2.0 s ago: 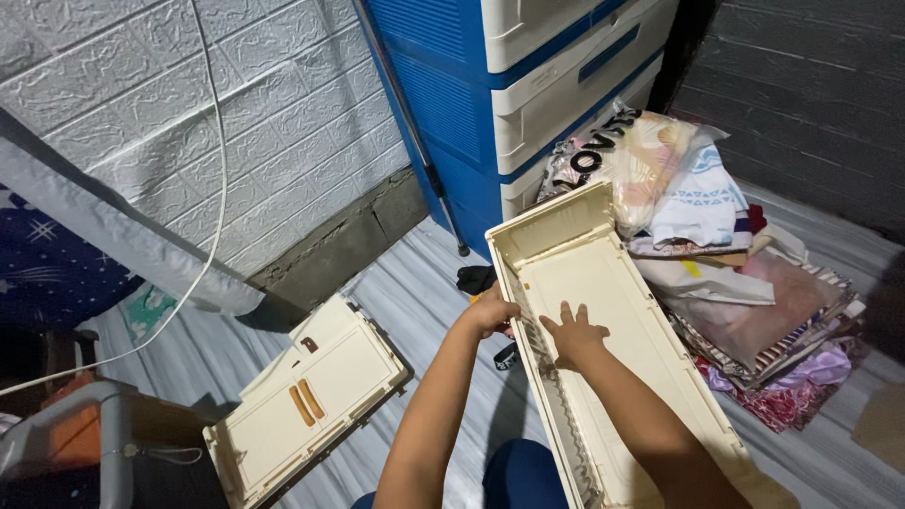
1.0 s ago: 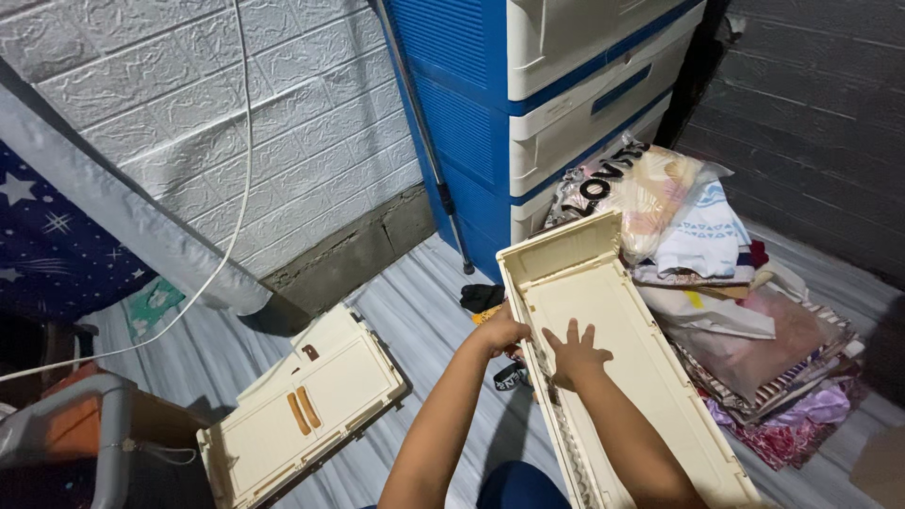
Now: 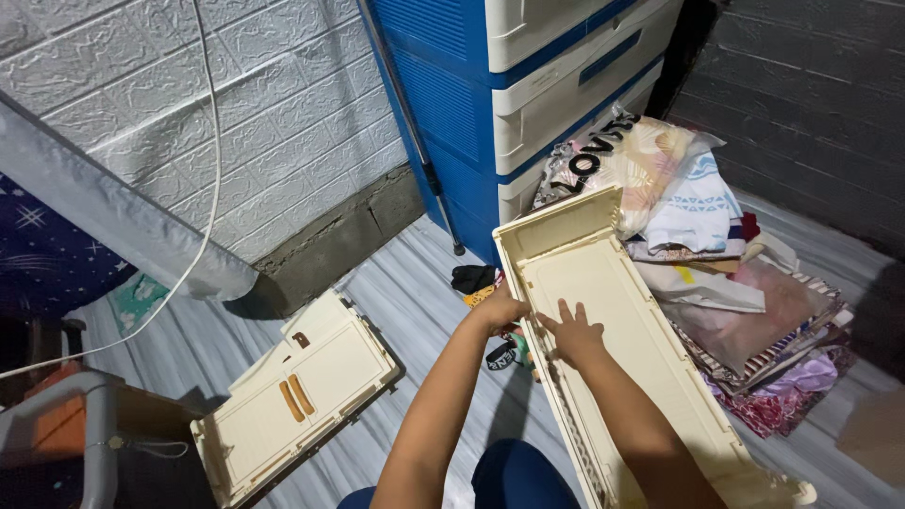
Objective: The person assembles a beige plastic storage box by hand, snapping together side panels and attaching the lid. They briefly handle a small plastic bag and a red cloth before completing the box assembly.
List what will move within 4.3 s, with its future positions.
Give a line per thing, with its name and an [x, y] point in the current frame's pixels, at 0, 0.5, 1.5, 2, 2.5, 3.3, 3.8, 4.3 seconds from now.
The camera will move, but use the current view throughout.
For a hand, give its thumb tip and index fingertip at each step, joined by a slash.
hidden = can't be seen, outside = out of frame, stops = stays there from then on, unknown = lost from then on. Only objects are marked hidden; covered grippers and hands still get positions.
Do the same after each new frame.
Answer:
beige plastic folding storage box: [622, 361] [624, 362] [637, 359] [643, 359] [643, 364] [627, 360] [609, 353] [615, 348]
left hand: [533, 309]/[527, 275] [535, 312]/[527, 278] [560, 290]/[548, 271] [577, 355]/[567, 307] [565, 364]/[559, 324] [556, 353]/[542, 315] [526, 354]/[521, 312] [539, 346]/[532, 310]
right hand: [554, 359]/[538, 315] [554, 353]/[537, 318] [564, 351]/[560, 289] [598, 333]/[580, 293] [608, 327]/[591, 300] [588, 367]/[576, 323] [560, 383]/[550, 319] [551, 383]/[552, 316]

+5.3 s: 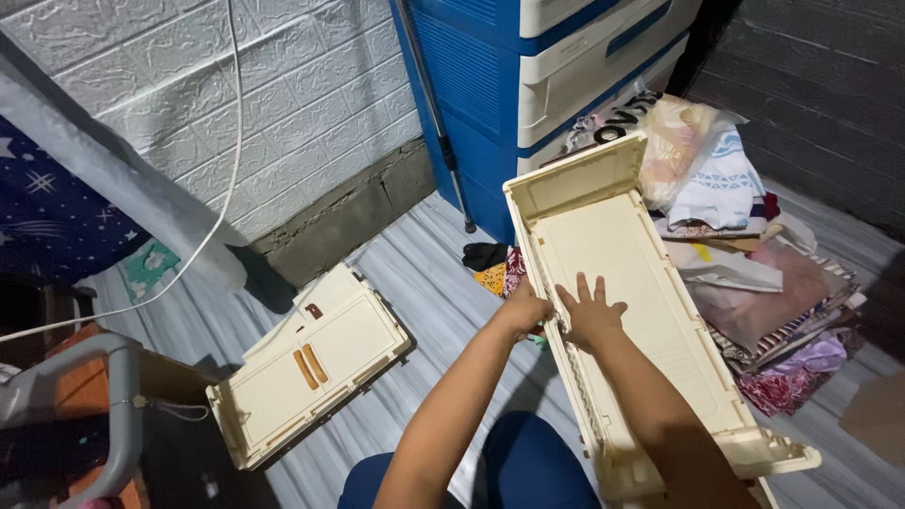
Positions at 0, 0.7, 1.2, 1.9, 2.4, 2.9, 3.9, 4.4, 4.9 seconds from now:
beige plastic folding storage box: [632, 317] [616, 322] [599, 287] [388, 328] [359, 317] [350, 319] stops
left hand: [553, 309]/[546, 273] [550, 310]/[549, 279] [521, 285]/[516, 236] [327, 312]/[316, 285] [312, 320]/[291, 296] [293, 351]/[272, 314] [294, 348]/[270, 313] [294, 345]/[271, 311] [300, 342]/[281, 310]
right hand: [560, 340]/[557, 285] [651, 339]/[674, 293] [644, 299]/[636, 263] [431, 331]/[444, 290] [398, 329]/[406, 303] [367, 338]/[346, 319] [345, 358]/[322, 344] [342, 365]/[316, 341] [347, 357]/[331, 335]

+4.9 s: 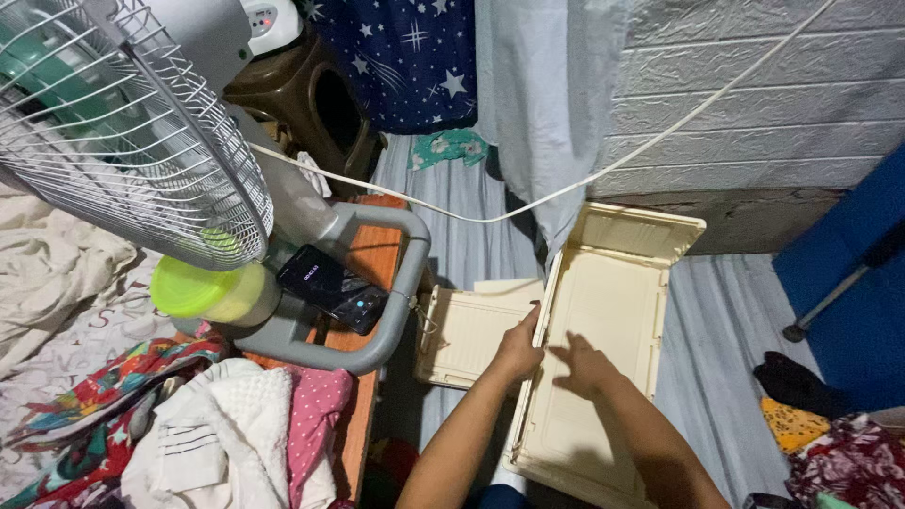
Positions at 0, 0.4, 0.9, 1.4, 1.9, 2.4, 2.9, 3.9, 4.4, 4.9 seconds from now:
left hand: [538, 349]/[539, 303] [573, 365]/[571, 315] [538, 337]/[541, 308] [530, 359]/[534, 307] [570, 282]/[574, 254] [539, 291]/[550, 251] [574, 303]/[576, 277] [543, 305]/[553, 268] [532, 325]/[541, 279] [538, 328]/[542, 281]
right hand: [557, 386]/[552, 348] [625, 374]/[665, 356] [631, 320]/[654, 279] [628, 266]/[637, 222] [632, 259]/[632, 222] [646, 261]/[636, 227] [652, 258]/[637, 225] [545, 409]/[540, 396] [543, 412]/[532, 387] [622, 385]/[652, 329]

